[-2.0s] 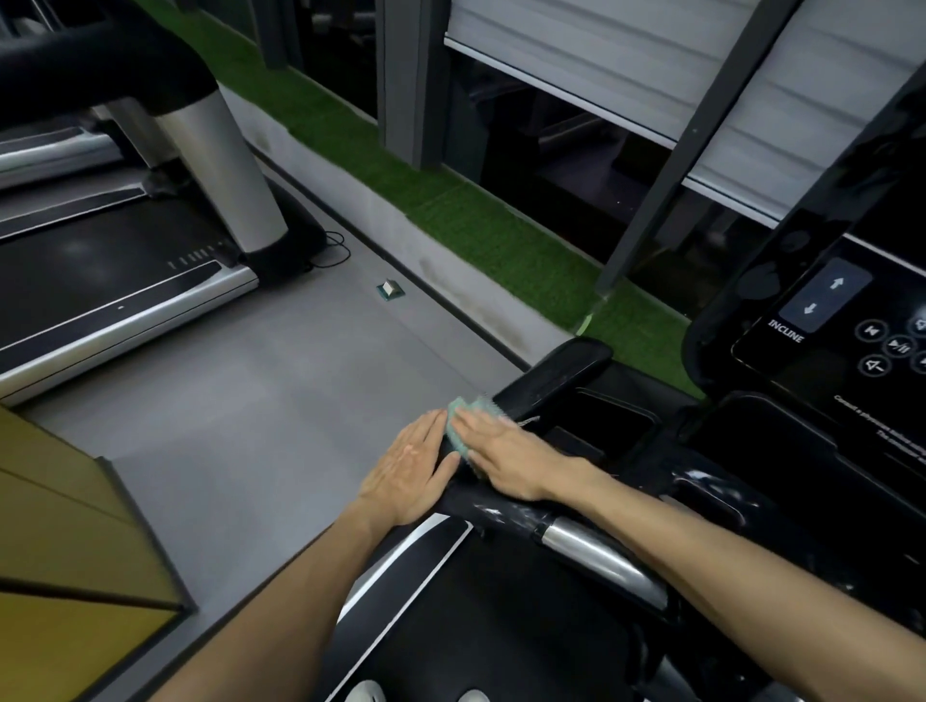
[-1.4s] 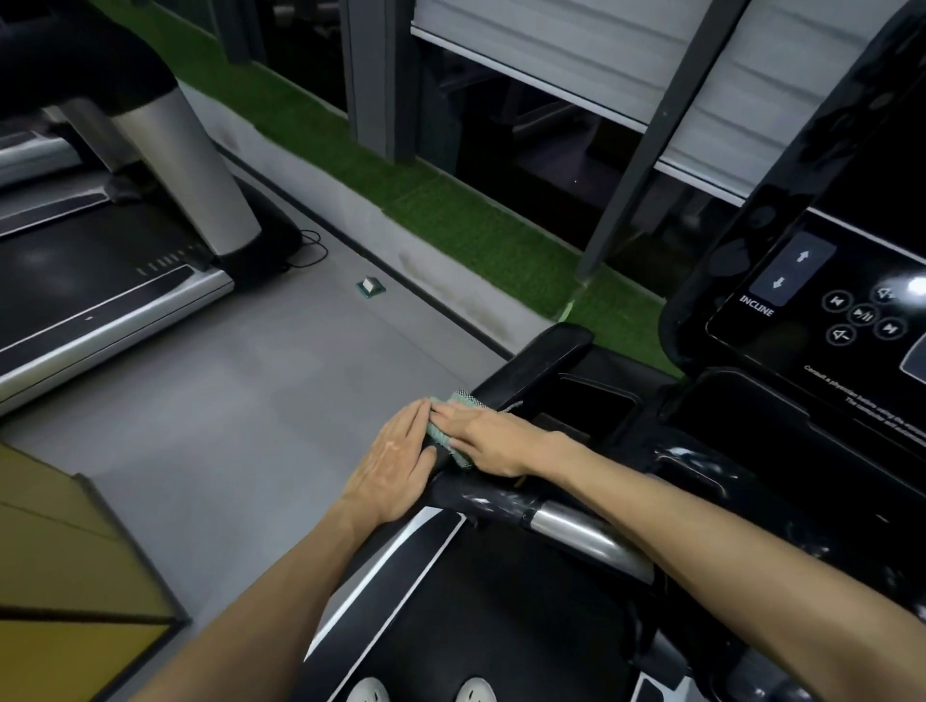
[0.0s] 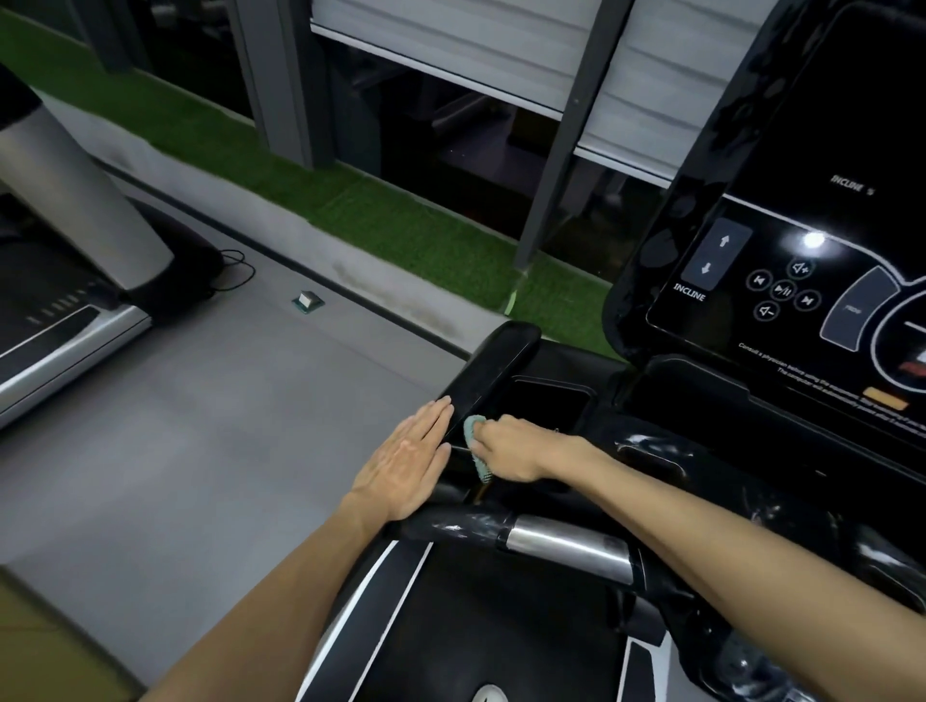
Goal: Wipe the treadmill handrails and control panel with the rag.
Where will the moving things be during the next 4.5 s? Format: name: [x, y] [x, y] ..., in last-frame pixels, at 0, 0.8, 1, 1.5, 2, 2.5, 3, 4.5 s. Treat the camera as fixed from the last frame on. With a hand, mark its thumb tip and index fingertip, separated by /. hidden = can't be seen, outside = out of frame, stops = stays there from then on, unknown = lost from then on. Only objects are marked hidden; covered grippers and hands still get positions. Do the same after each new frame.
teal cleaning rag: [476, 446] [575, 448] [557, 450] [570, 427] [569, 402] [556, 365] [580, 345] [592, 435]
right hand: [476, 443]/[491, 450] [585, 462]/[563, 422] [564, 460]/[545, 424] [565, 454]/[563, 417] [576, 426]/[578, 380] [582, 383]/[582, 348] [563, 357]/[592, 345] [607, 454]/[600, 410]

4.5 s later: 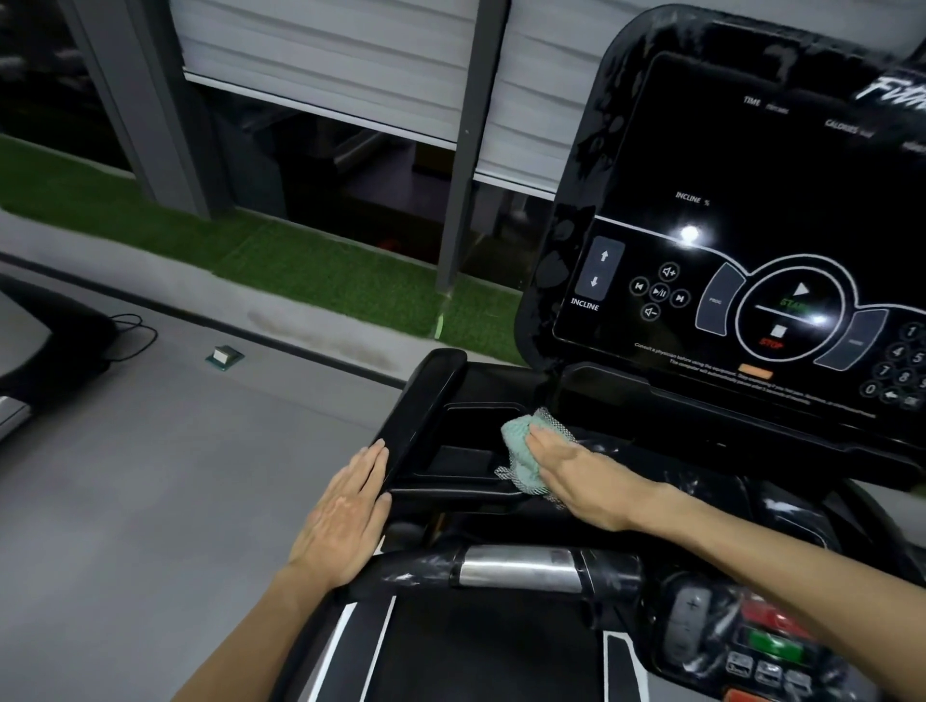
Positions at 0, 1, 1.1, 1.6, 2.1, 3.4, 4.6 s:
teal cleaning rag: [527, 450] [566, 457] [542, 452] [598, 460] [639, 493] [620, 470] [671, 509]
left hand: [386, 494]/[382, 444] [390, 491]/[381, 442] [395, 490]/[383, 441] [535, 461]/[521, 415] [544, 477]/[536, 427] [545, 473]/[541, 432] [633, 410]/[658, 363]
right hand: [543, 466]/[530, 425] [582, 461]/[560, 424] [560, 458]/[537, 422] [613, 469]/[598, 430] [654, 506]/[628, 468] [639, 470]/[609, 436] [698, 533]/[657, 495]

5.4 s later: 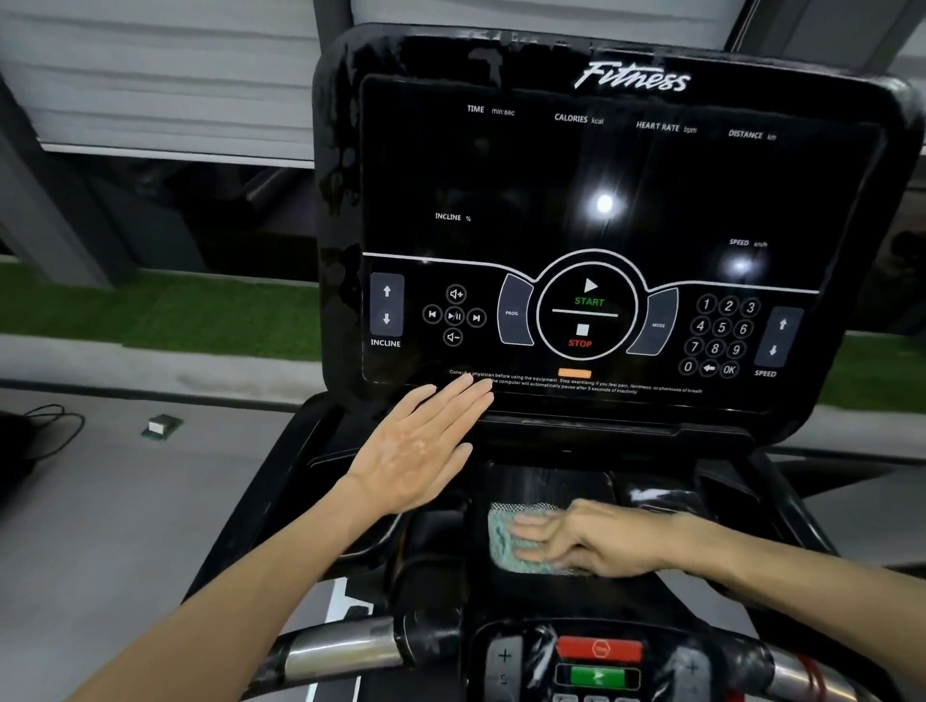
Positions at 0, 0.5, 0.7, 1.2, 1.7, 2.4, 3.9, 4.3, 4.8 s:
teal cleaning rag: [514, 538] [549, 540] [554, 498] [506, 499] [593, 500] [510, 502] [614, 543] [607, 503] [653, 500]
left hand: [464, 436]/[480, 384] [463, 436]/[480, 383] [462, 437]/[478, 383] [463, 436]/[479, 386] [463, 439]/[478, 385] [464, 441]/[478, 385] [466, 441]/[477, 384] [587, 462]/[621, 411] [586, 466]/[617, 415]
right hand: [549, 559]/[506, 546] [581, 550]/[540, 538] [590, 500]/[545, 480] [551, 501]/[495, 476] [644, 502]/[579, 474] [530, 501]/[491, 482] [672, 536]/[603, 538] [674, 525]/[610, 481] [672, 522]/[647, 483]

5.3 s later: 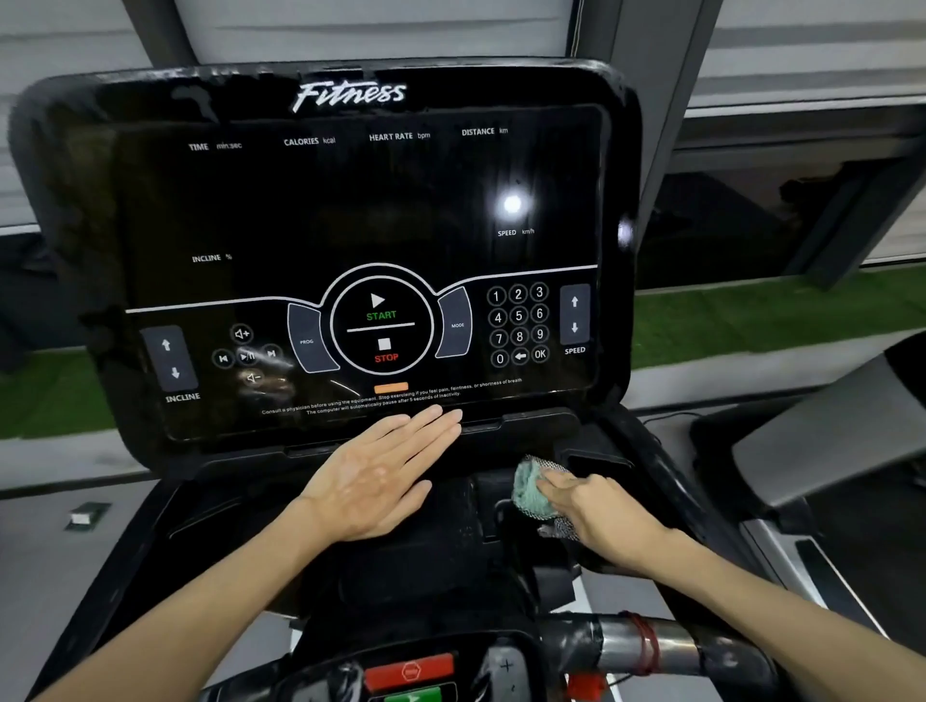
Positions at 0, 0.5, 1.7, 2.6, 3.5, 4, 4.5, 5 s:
teal cleaning rag: [535, 492] [537, 490] [523, 484] [488, 494] [606, 542] [603, 541] [590, 534] [612, 544]
left hand: [425, 477]/[447, 418] [426, 478]/[448, 418] [427, 477]/[450, 419] [502, 432]/[545, 398] [508, 433]/[542, 397] [576, 441]/[608, 402] [573, 443]/[599, 403] [575, 443]/[599, 402]
right hand: [564, 498]/[535, 469] [560, 495]/[535, 470] [549, 494]/[526, 472] [519, 495]/[486, 466] [634, 541]/[598, 519] [627, 547]/[593, 525] [623, 551]/[584, 517] [640, 558]/[604, 527]

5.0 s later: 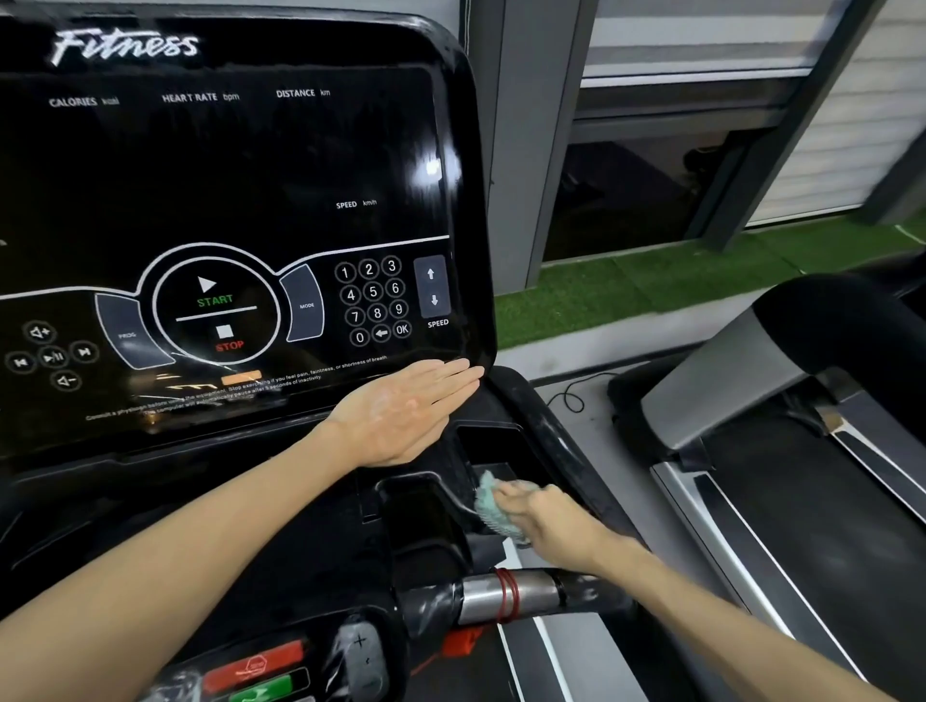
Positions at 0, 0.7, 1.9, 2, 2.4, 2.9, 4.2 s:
teal cleaning rag: [496, 505] [433, 473] hidden hidden [450, 429] [491, 437] [532, 469]
left hand: [444, 415]/[468, 372] [435, 400]/[466, 362] [432, 399]/[463, 361] [432, 400]/[463, 363] [433, 401]/[462, 363] [435, 399]/[461, 362] [443, 488]/[467, 475]
right hand: [521, 514]/[489, 490] [448, 475]/[424, 440] unknown

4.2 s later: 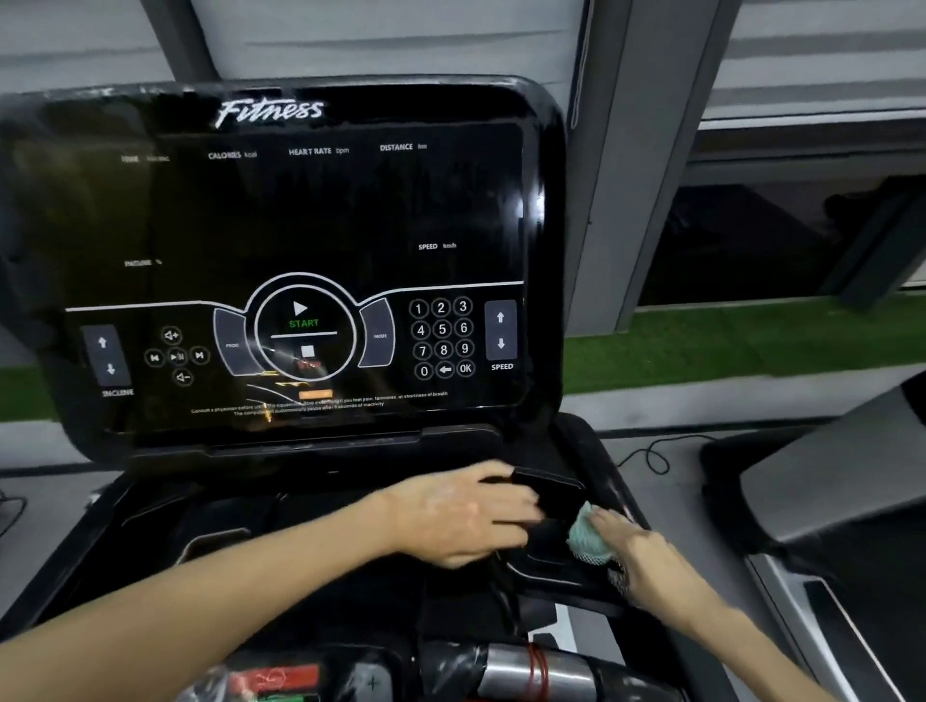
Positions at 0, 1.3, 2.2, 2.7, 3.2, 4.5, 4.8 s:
teal cleaning rag: [587, 536] [587, 483] [566, 443] [591, 501] [570, 439] [562, 435] [607, 512]
left hand: [485, 538]/[512, 529] [504, 532]/[536, 502] stops
right hand: [630, 550]/[585, 499] [561, 429]/[558, 416] [574, 441]/[564, 418] [607, 517]/[591, 479] [573, 435]/[566, 415] [572, 437]/[565, 414] [623, 528]/[612, 488]

